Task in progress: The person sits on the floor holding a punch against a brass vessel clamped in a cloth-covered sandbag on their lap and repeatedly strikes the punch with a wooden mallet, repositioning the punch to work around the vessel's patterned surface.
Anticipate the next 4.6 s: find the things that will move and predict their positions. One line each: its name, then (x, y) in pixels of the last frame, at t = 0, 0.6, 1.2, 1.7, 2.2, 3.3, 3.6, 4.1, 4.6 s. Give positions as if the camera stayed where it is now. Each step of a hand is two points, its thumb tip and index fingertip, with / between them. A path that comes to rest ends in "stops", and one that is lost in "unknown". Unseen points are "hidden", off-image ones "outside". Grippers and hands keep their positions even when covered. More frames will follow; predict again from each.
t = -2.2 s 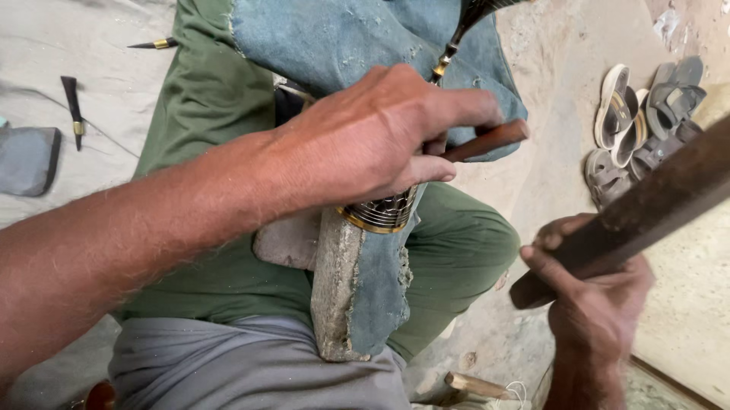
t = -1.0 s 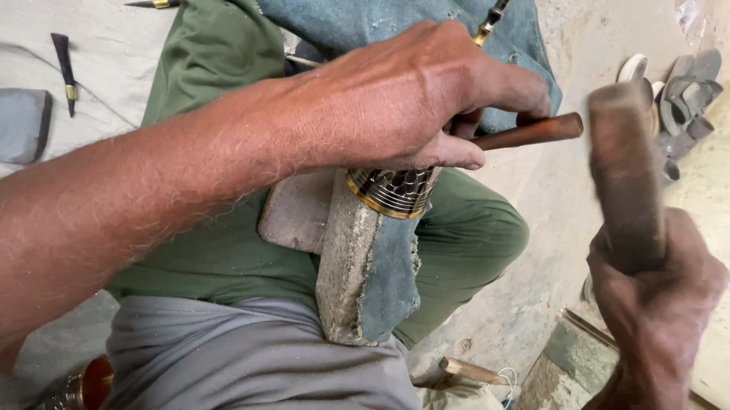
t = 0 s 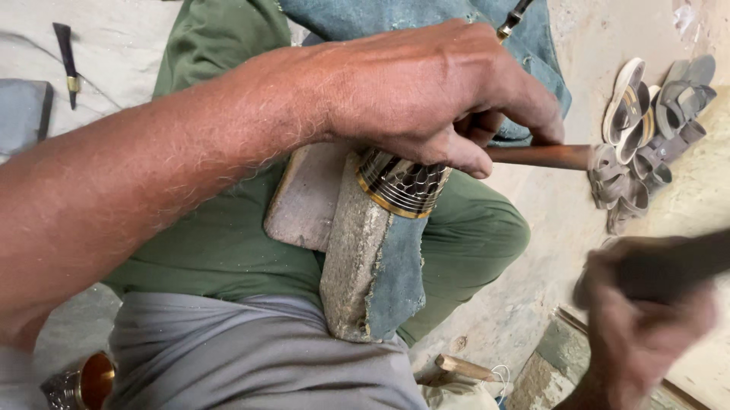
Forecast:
wooden-handled engraving punch: (525, 156) (365, 158) (388, 154) (381, 144) (321, 133) (460, 159) (466, 164) (489, 186) (485, 175)
flat wooden mallet stick: (673, 268) (434, 305) (434, 305) (434, 305) (424, 269) (648, 306) (661, 312) (674, 192) (610, 161)
black and brass engraved goblet: (407, 177) (414, 169) (413, 158) (412, 158) (410, 199) stops
left hand: (484, 180)/(553, 142) (399, 178)/(385, 139) (433, 210)/(404, 121) (424, 218)/(413, 137) (346, 153)/(339, 115) (451, 197)/(474, 137) (463, 196)/(491, 138) (462, 199)/(489, 165) (455, 192)/(484, 156)
right hand: (589, 260)/(604, 258) (354, 356)/(381, 318) (313, 337)/(359, 293) (347, 347)/(393, 282) (426, 261)/(445, 235) (574, 331)/(619, 267) (547, 307)/(616, 270) (610, 255)/(627, 238) (608, 223)/(628, 197)

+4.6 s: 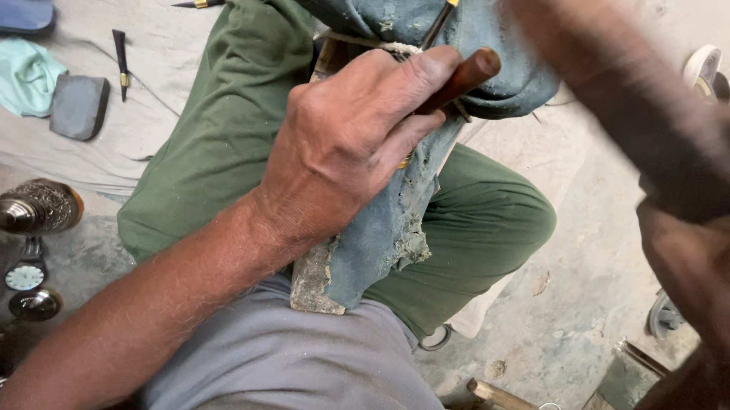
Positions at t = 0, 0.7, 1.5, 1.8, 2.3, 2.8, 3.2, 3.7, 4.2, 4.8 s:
flat wooden mallet stick: (633, 97) (689, 122) (630, 112) (709, 192) (700, 155) (702, 126) (704, 119) (699, 121) (680, 158) (640, 162)
left hand: (427, 120)/(438, 56) (426, 122)/(435, 63) (427, 123)/(443, 66) (428, 129)/(448, 64) (437, 130)/(460, 63) (425, 134)/(442, 66) (429, 127)/(443, 58) (424, 125)/(449, 53) (431, 127)/(467, 58) (420, 135)/(461, 63)
right hand: (641, 179)/(665, 143) (645, 186)/(661, 146) (636, 194)/(653, 166) (709, 188)/(711, 159) (647, 200)/(665, 173) (629, 203)/(657, 182) (600, 154)/(638, 83) (597, 161)/(619, 112) (617, 208)/(648, 173) (612, 234)/(642, 217)

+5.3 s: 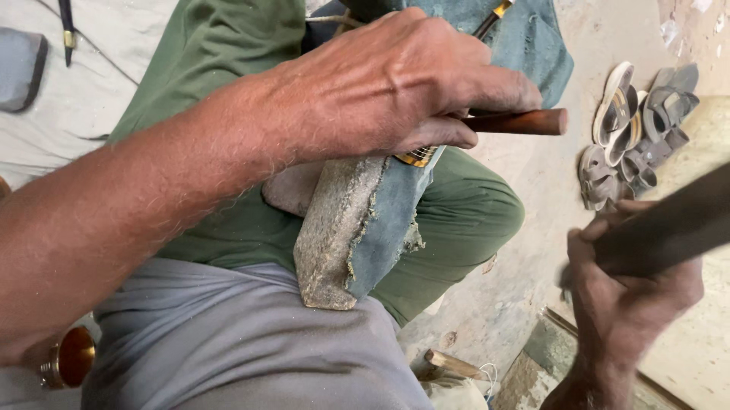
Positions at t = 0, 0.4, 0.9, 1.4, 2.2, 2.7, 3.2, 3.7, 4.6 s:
wooden-handled engraving punch: (505, 123) (478, 79) (474, 89) (480, 90) (482, 84) (512, 93) (504, 101) (497, 107) (493, 105)
flat wooden mallet stick: (667, 231) (674, 220) (729, 209) (724, 156) (726, 151) (605, 158) (607, 146) (584, 149) (586, 162)
left hand: (473, 149)/(527, 104) (455, 118)/(496, 44) (457, 126)/(487, 52) (456, 122)/(488, 56) (457, 124)/(491, 49) (487, 125)/(536, 56) (473, 123)/(513, 77) (465, 129)/(507, 82) (466, 124)/(508, 80)
right hand: (585, 227)/(614, 208) (596, 225)/(639, 199) (641, 205)/(671, 183) (636, 175)/(676, 122) (624, 149)/(677, 108) (548, 202)/(570, 157) (563, 221)/(567, 227) (550, 220)/(554, 212) (564, 221)/(593, 177)

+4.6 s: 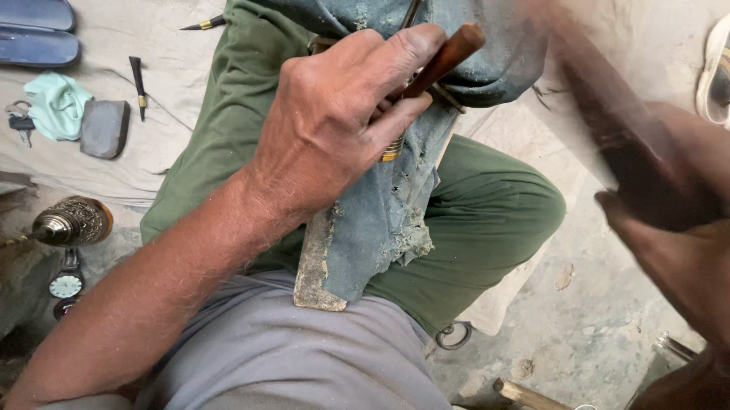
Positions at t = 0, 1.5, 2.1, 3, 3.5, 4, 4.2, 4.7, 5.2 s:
wooden-handled engraving punch: (433, 71) (441, 72) (434, 49) (436, 49) (435, 41) (437, 50) stops
flat wooden mallet stick: (622, 125) (575, 80) (676, 135) (629, 64) (683, 57) (628, 54) (614, 61) (702, 108) (667, 65)
left hand: (418, 99)/(430, 38) (421, 110)/(434, 46) (418, 90)/(433, 7) (419, 88)/(424, 14) (423, 85)/(427, 9) (428, 85)/(429, 10) (424, 88)/(430, 17) (429, 88)/(432, 19) (422, 88)/(430, 18)
right hand: (601, 204)/(637, 144) (562, 144)/(610, 82) (598, 129)/(668, 80) (698, 79)/(675, 65) (675, 82)/(670, 52) (605, 93)/(641, 40) (671, 78)/(651, 51) (702, 97)/(668, 85) (631, 127)/(654, 91)

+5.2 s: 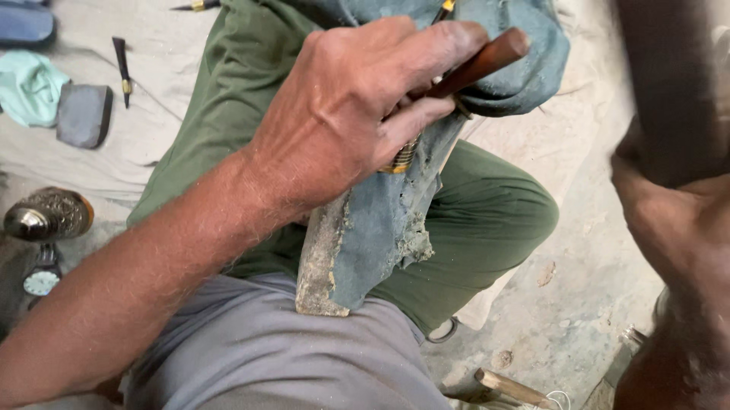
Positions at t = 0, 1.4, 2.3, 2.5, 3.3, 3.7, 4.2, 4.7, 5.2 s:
wooden-handled engraving punch: (468, 72) (469, 65) (473, 76) (457, 59) (470, 63) (475, 61) (476, 66) (458, 63) (472, 77)
flat wooden mallet stick: (679, 91) outside (727, 190) (725, 207) (639, 103) outside (724, 167) (704, 214) (702, 214)
left hand: (443, 106)/(461, 40) (447, 109)/(468, 30) (456, 111)/(483, 44) (447, 103)/(470, 16) (455, 102)/(473, 37) (462, 97)/(489, 23) (454, 99)/(486, 34) (441, 107)/(469, 32) (449, 116)/(466, 61)
right hand: (638, 150)/(663, 115) (619, 126)/(689, 65) (648, 197)/(701, 168) (670, 199)/(687, 195) (675, 183)/(704, 151) (696, 158)/(713, 147) (655, 176)/(693, 142) (665, 187)/(681, 168) (695, 183)/(691, 174)

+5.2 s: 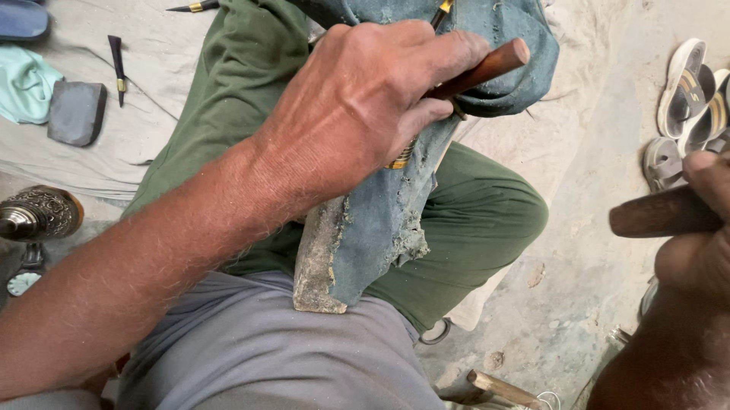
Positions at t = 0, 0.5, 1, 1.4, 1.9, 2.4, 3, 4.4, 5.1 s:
wooden-handled engraving punch: (470, 75) (331, 65) (357, 159) (335, 115) (371, 28) (452, 14) (464, 24) (423, 103) (442, 124)
flat wooden mallet stick: (684, 210) (476, 206) (423, 243) (423, 243) (428, 234) (677, 174) (729, 18) (715, 220) (634, 151)
black and brass engraved goblet: (401, 153) (401, 153) (387, 110) (392, 107) stops
left hand: (448, 113)/(465, 59) (339, 104)/(349, 21) (347, 172)/(356, 142) (338, 144)/(331, 98) (373, 83)/(378, 26) (432, 69)/outside (440, 75)/outside (424, 140)/(427, 68) (428, 143)/(445, 95)
right hand: (678, 181)/(674, 173) (469, 247)/(505, 204) outside outside (430, 226)/(455, 202) (591, 221)/(650, 167) (675, 176)/outside (621, 235)/(679, 193) (624, 244)/(630, 254)

